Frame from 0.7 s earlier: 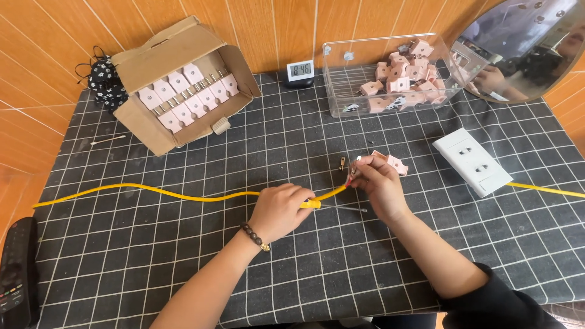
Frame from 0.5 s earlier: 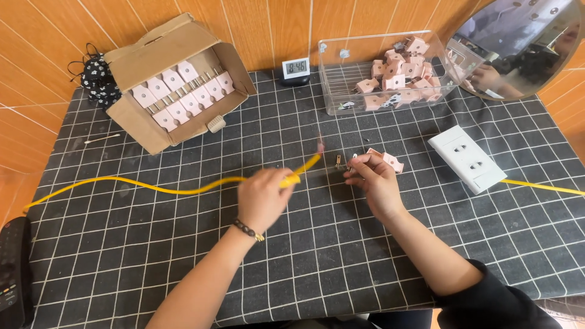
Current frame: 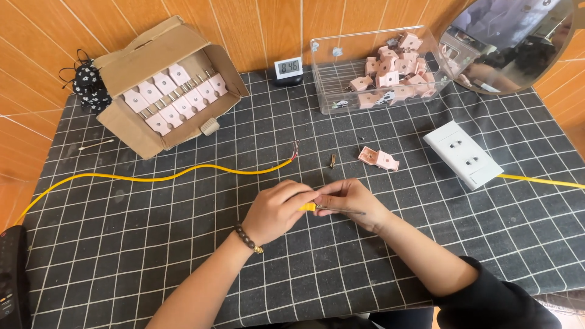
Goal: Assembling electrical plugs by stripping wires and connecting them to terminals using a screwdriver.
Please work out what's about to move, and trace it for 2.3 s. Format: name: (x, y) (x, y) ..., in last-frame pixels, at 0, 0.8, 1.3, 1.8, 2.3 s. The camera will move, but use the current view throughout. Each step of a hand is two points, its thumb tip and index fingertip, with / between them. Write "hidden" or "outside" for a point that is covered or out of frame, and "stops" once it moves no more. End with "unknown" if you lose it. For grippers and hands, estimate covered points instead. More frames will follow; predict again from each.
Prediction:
yellow-handled screwdriver: (315, 207) (305, 195) (301, 196) (303, 196) (291, 182)
pink plug housing half: (388, 162) (373, 162) (322, 197) (325, 200) (330, 185)
brass plug pin: (331, 175) (315, 192) (315, 197) (316, 198) (317, 179)
left hand: (307, 204)/(316, 196) (303, 199)/(307, 190) (308, 197)/(311, 191) (308, 199)/(311, 192) (299, 186)/(301, 176)
right hand: (312, 201)/(309, 198) (352, 158)/(354, 146) (308, 208)/(311, 214) (311, 208)/(309, 210) (322, 188)/(319, 186)

